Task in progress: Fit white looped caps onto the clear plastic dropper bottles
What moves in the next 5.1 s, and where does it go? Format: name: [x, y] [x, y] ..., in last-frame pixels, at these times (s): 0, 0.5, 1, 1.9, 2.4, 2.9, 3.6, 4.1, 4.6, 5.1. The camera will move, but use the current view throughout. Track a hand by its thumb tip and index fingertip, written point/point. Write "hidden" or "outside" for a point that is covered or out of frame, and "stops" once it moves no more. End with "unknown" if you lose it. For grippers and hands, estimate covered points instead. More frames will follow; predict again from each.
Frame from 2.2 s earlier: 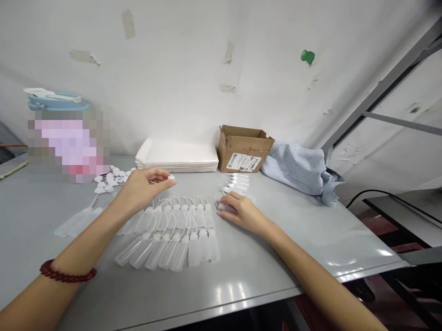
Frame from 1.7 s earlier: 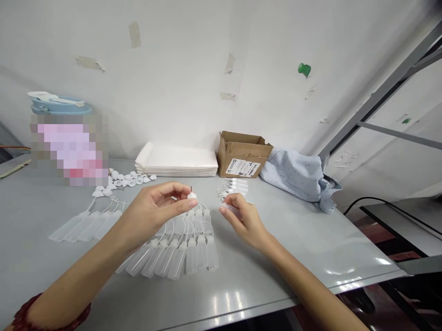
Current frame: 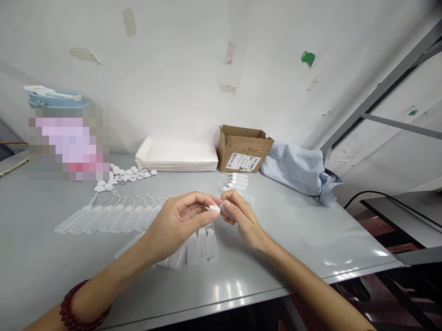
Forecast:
clear plastic dropper bottle: [229, 211] [231, 211] [230, 212] [231, 218] [227, 219] [226, 226] [227, 231] [222, 228] [224, 230] [225, 230]
small white cap: [215, 209] [220, 222] [215, 210] [219, 217] [217, 211] [215, 220] [214, 224] [212, 222] [213, 226] [215, 226]
left hand: [219, 211]/[219, 211] [218, 228]/[227, 222] [217, 212]/[217, 209] [218, 219]/[221, 215] [220, 208]/[221, 209] [219, 222]/[221, 220] [219, 223]/[220, 224] [218, 222]/[219, 220] [219, 225]/[219, 225] [221, 224]/[217, 227]
right hand: [225, 200]/[223, 208] [226, 196]/[225, 206] [228, 200]/[224, 205] [223, 199]/[217, 211] [221, 197]/[221, 219] [220, 209]/[215, 225] [214, 215]/[218, 234] [214, 211]/[217, 234] [217, 204]/[214, 234] [221, 197]/[214, 233]

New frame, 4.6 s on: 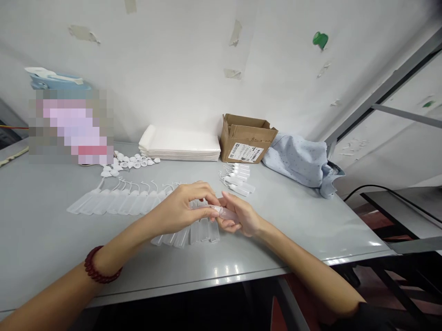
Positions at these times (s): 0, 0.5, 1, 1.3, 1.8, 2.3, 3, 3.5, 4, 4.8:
clear plastic dropper bottle: [227, 213] [228, 213] [223, 192] [222, 192] [223, 198] [217, 196] [245, 181] [241, 188] stops
small white cap: [215, 210] [218, 209] [210, 191] [211, 191] [214, 198] [208, 196] [239, 173] [231, 185] stops
clear plastic dropper bottle: [214, 231] [214, 231] [214, 231] [214, 231] [214, 231] [214, 231] [214, 231] [214, 231] [214, 231] [217, 217]
small white cap: hidden hidden hidden hidden hidden hidden hidden hidden [165, 165] [178, 161]
left hand: [220, 210]/[221, 211] [222, 210]/[219, 213] [212, 191]/[206, 201] [214, 191]/[212, 196] [215, 201]/[216, 203] [213, 196]/[208, 208] [150, 159]/[153, 161] [151, 165]/[153, 166] [166, 166]/[168, 165] [182, 164]/[182, 153]
right hand: [219, 191]/[215, 219] [224, 185]/[216, 218] [220, 194]/[217, 191] [224, 190]/[220, 194] [228, 182]/[225, 200] [222, 193]/[217, 199] [244, 173]/[241, 168] [216, 221]/[214, 207] [211, 254]/[210, 217] [215, 236]/[218, 207]

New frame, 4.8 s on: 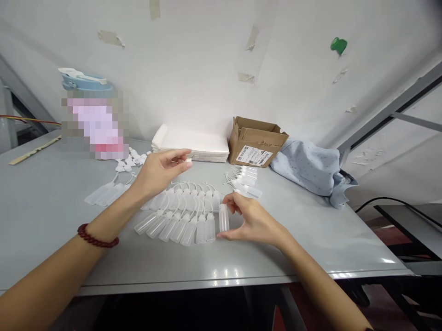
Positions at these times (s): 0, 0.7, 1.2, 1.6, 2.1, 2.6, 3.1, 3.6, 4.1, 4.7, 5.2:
clear plastic dropper bottle: [224, 218] [221, 211] [222, 205] [223, 194] [224, 196] [226, 192] [227, 195] [230, 195] stops
small white cap: [189, 160] [219, 189] [216, 188] [216, 184] [215, 184] [217, 187] [217, 194] [218, 195] [220, 196] [221, 196] [220, 193]
left hand: [192, 163]/[193, 153] [222, 184]/[224, 184] [220, 185]/[220, 189] [216, 181]/[217, 179] [216, 182]/[215, 170] [219, 186]/[217, 186] [221, 196]/[226, 196] [223, 196]/[225, 198] [223, 198]/[227, 200] [223, 198]/[227, 198] [222, 193]/[224, 200]
right hand: [221, 237]/[225, 208] [218, 233]/[221, 194] [221, 223]/[220, 196] [228, 206]/[227, 188] [229, 204]/[219, 200] [231, 203]/[223, 187] [234, 193]/[226, 196] [232, 197]/[226, 191] [232, 190]/[227, 195] [232, 190]/[233, 207] [230, 200]/[224, 191]

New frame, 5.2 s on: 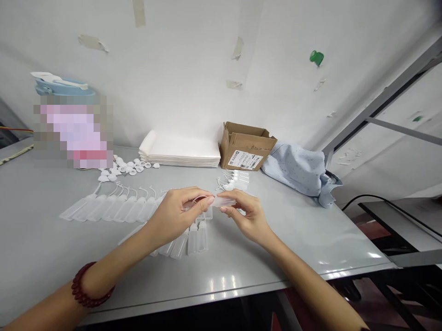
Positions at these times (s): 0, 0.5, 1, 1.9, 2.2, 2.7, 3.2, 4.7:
clear plastic dropper bottle: [223, 201] [225, 202] [225, 203] [243, 188] [245, 186] hidden hidden hidden
small white cap: [211, 200] [212, 202] [215, 203] [235, 182] [237, 180] hidden hidden hidden
left hand: [213, 200]/[215, 207] [214, 202]/[214, 210] [215, 205]/[217, 209] [186, 183]/[188, 179] [144, 168]/[147, 164] [154, 168]/[160, 166] [155, 172]/[160, 170] [209, 190]/[213, 188]
right hand: [222, 207]/[216, 198] [223, 207]/[217, 198] [228, 197]/[228, 208] [241, 182]/[234, 184] [242, 183]/[240, 177] [222, 202]/[216, 198] [225, 203]/[219, 199] [218, 216]/[210, 192]

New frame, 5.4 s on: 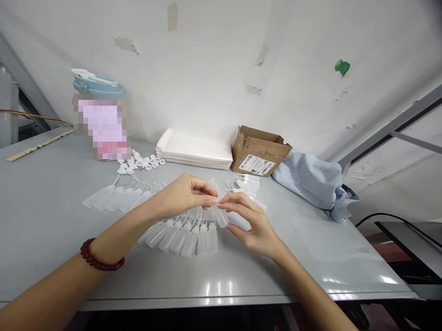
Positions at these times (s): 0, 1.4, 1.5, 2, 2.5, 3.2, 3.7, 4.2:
clear plastic dropper bottle: [220, 215] [228, 211] [229, 210] [231, 208] [231, 207] [229, 206] [229, 210] [235, 209]
small white cap: [215, 200] [221, 201] [220, 200] [220, 200] [220, 204] [220, 205] [222, 209] [223, 206]
left hand: [220, 199]/[219, 203] [225, 202]/[222, 197] [225, 200]/[221, 201] [223, 202]/[221, 195] [226, 204]/[221, 211] [226, 206]/[226, 210] [222, 210]/[221, 220] [227, 206]/[219, 219]
right hand: [231, 222]/[217, 209] [229, 214]/[233, 211] [228, 215]/[231, 210] [230, 210]/[234, 208] [230, 213]/[233, 214] [231, 213]/[236, 217] [230, 207]/[232, 214] [231, 213]/[228, 206]

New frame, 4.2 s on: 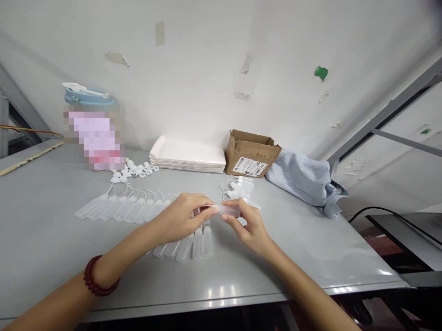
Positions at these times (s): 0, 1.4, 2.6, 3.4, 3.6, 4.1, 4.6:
clear plastic dropper bottle: [227, 211] [249, 194] [252, 206] stops
small white cap: [215, 209] [240, 186] [243, 201] stops
clear plastic dropper bottle: [207, 243] [207, 243] [207, 243] [208, 243] [207, 242] [212, 231] [215, 227]
small white cap: hidden hidden [166, 173] [172, 172] [173, 174] [204, 195] [215, 205]
left hand: [219, 209]/[213, 221] [154, 171]/[151, 174] [165, 175]/[166, 172] [173, 176]/[171, 181] [175, 177]/[175, 180] [202, 191]/[210, 192] [218, 204]/[219, 204]
right hand: [224, 215]/[221, 208] [243, 191]/[238, 181] [201, 271]/[209, 229] [203, 267]/[209, 230] [203, 266]/[208, 229] [208, 249]/[216, 218] [209, 243]/[217, 212]

